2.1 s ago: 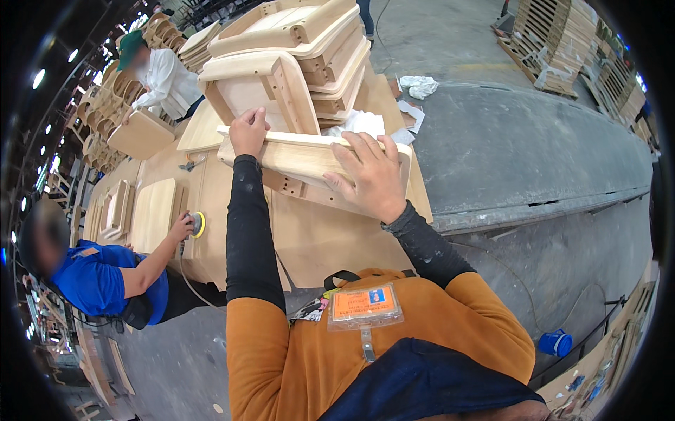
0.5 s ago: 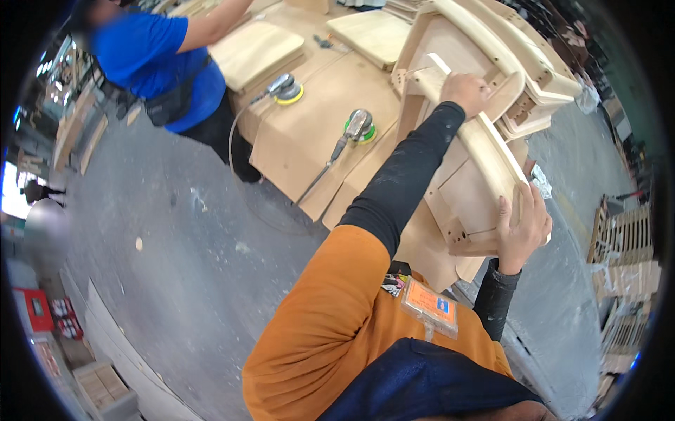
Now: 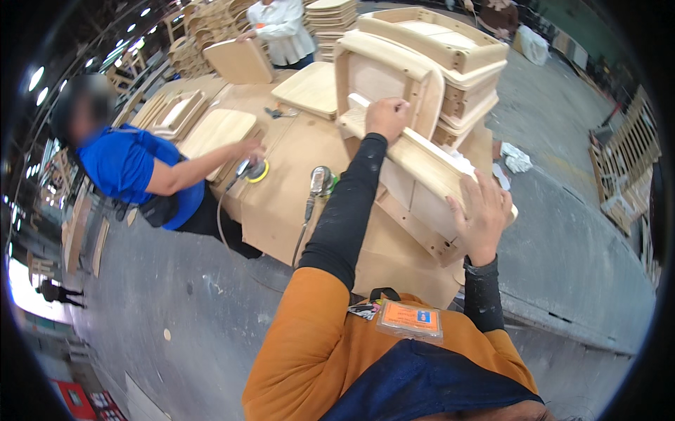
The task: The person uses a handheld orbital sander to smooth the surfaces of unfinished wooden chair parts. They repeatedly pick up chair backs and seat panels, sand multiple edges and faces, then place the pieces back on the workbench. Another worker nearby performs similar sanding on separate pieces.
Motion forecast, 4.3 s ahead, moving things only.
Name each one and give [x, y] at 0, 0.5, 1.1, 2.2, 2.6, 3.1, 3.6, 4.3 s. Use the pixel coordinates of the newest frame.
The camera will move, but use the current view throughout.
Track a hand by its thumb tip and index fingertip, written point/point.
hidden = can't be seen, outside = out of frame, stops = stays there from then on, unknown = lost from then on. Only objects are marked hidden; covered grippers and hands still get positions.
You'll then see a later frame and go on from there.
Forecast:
left hand: [406, 105]/[404, 107] [408, 105]/[405, 107] [402, 104]/[398, 108] [413, 102]/[410, 103] [410, 102]/[408, 103] [403, 105]/[400, 107] [397, 106]/[394, 111] [374, 156]/[362, 137]

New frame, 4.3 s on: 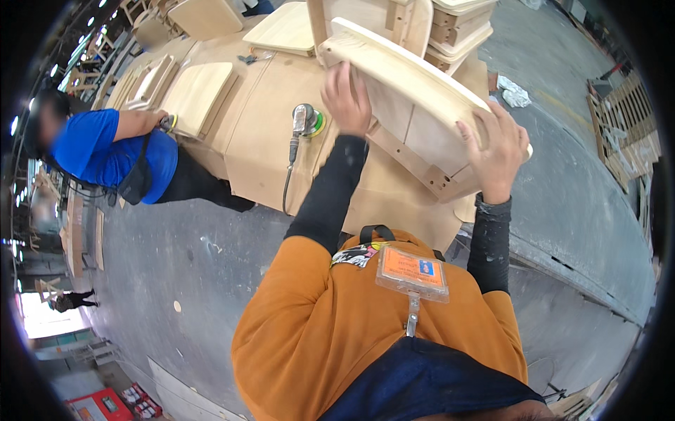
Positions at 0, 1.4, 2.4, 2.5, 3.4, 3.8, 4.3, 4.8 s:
wooden chair seat with frame: [417, 114] [402, 101] [397, 105] [397, 107] [389, 108] stops
left hand: [359, 86]/[344, 67] [316, 168]/[312, 173] stops
right hand: [461, 124]/[478, 113] [473, 126]/[483, 123] [469, 134]/[479, 132] [468, 135]/[478, 133] [463, 142]/[472, 139] [464, 138]/[474, 136] stops

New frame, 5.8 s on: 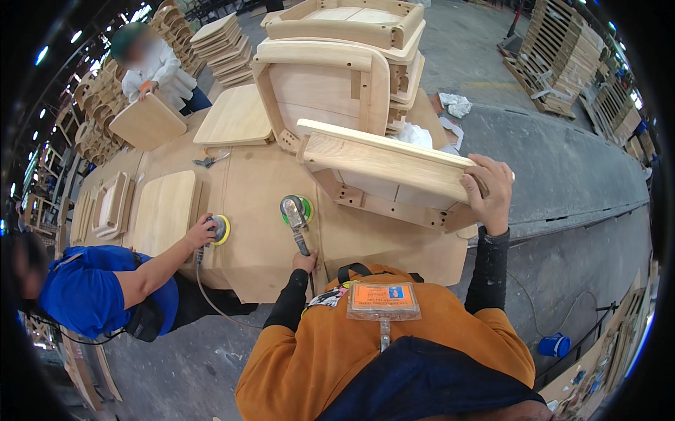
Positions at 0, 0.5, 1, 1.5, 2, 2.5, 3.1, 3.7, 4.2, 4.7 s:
left hand: [316, 250]/[315, 258] [316, 251]/[314, 259] [317, 251]/[316, 258] [316, 251]/[314, 259] [316, 251]/[315, 258] [316, 250]/[315, 258] [315, 250]/[315, 257] [315, 249]/[315, 257] [283, 208]/[270, 194] unknown

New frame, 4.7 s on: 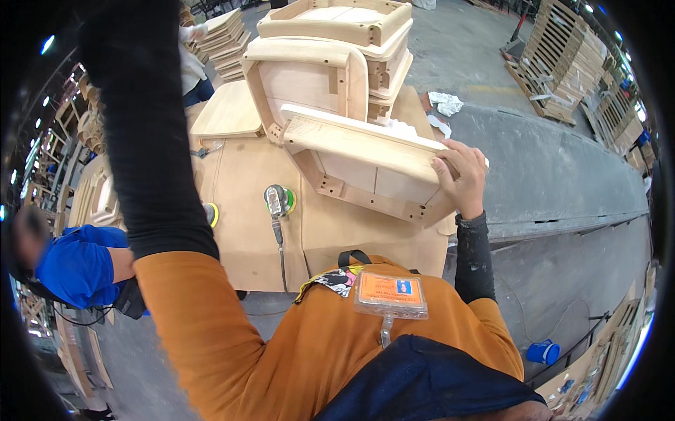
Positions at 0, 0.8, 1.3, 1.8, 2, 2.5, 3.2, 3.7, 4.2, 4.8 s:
wooden chair seat with frame: [374, 166] [387, 167] [388, 163] [386, 162] [385, 162] [385, 165] [386, 168] [370, 157] stops
orbital sander with green pad: [278, 201] [278, 201] [278, 201] [278, 201] [278, 201] [278, 201] [278, 201] [277, 199] [298, 213] [307, 211]
right hand: [437, 160]/[442, 156] [424, 161]/[433, 150] [426, 158]/[434, 147] [425, 156]/[432, 146] [423, 157]/[433, 147] [423, 160]/[431, 150] [426, 171]/[437, 161] [438, 151]/[446, 147] [445, 148]/[451, 146] [443, 148]/[448, 145]

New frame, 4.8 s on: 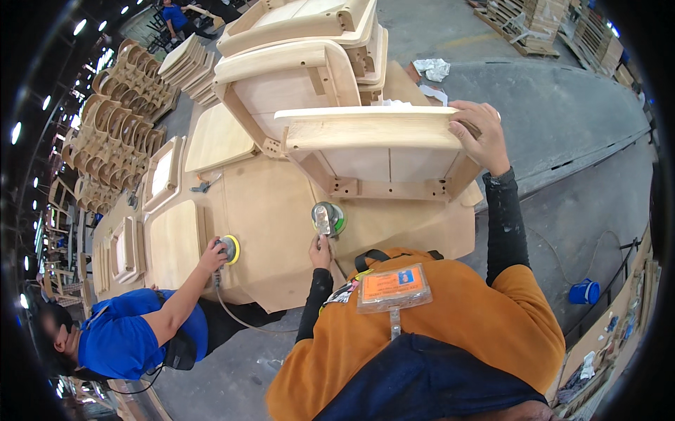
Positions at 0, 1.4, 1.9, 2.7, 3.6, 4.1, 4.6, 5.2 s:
wooden chair seat with frame: [382, 149] [409, 155] [393, 151] [375, 144] [389, 141] [395, 138] [395, 139] [402, 137]
orbital sander with green pad: [327, 219] [337, 214] [332, 212] [328, 210] [301, 213] [278, 220] stops
left hand: [321, 235]/[323, 233] [312, 225]/[330, 224] [314, 222]/[329, 222] [340, 221]/[319, 201] [321, 213]/[293, 198] [290, 216]/[261, 214] [293, 252]/[302, 249] [284, 296]/[281, 297]
right hand: [453, 126]/[457, 121] [445, 139]/[450, 130] [449, 136]/[455, 129] [451, 113]/[455, 109] [468, 94]/[467, 92] [470, 94]/[468, 88] [476, 93]/[472, 89] [477, 83]/[476, 79]

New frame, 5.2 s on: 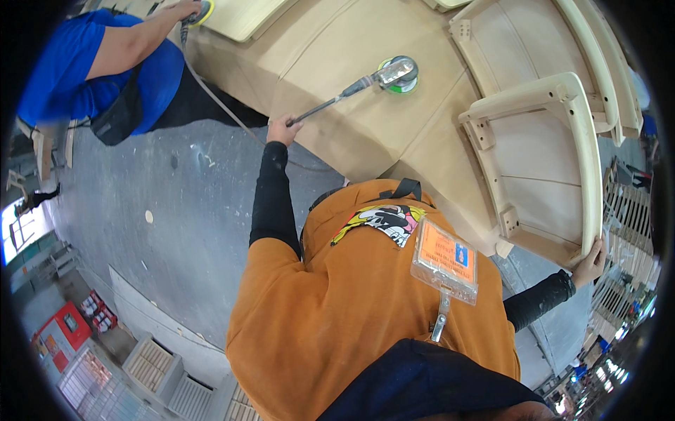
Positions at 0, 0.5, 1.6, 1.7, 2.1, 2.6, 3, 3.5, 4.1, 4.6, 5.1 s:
wooden chair seat with frame: [538, 171] [539, 170] [555, 216] [556, 215] [558, 204] [562, 191] [574, 206] [570, 221] [562, 237] [550, 205] [539, 183]
orbital sander with green pad: [397, 74] [401, 71] [397, 66] [396, 65] [403, 72] [394, 65] [375, 52] hidden hidden [304, 230] [265, 328]
left hand: [305, 125]/[298, 123] [356, 173]/[352, 176] [350, 209]/[344, 191] [347, 216]/[339, 193] [372, 135]/[349, 111] [404, 72]/[390, 42] [381, 49]/[345, 24] unknown
right hand: [600, 242]/[600, 236] [600, 236]/[602, 230] [583, 236]/[583, 239] [583, 235]/[584, 237] [586, 236]/[586, 238] [588, 238]/[589, 238] [587, 236]/[588, 235] [588, 232]/[589, 232] [593, 239]/[592, 234] unknown

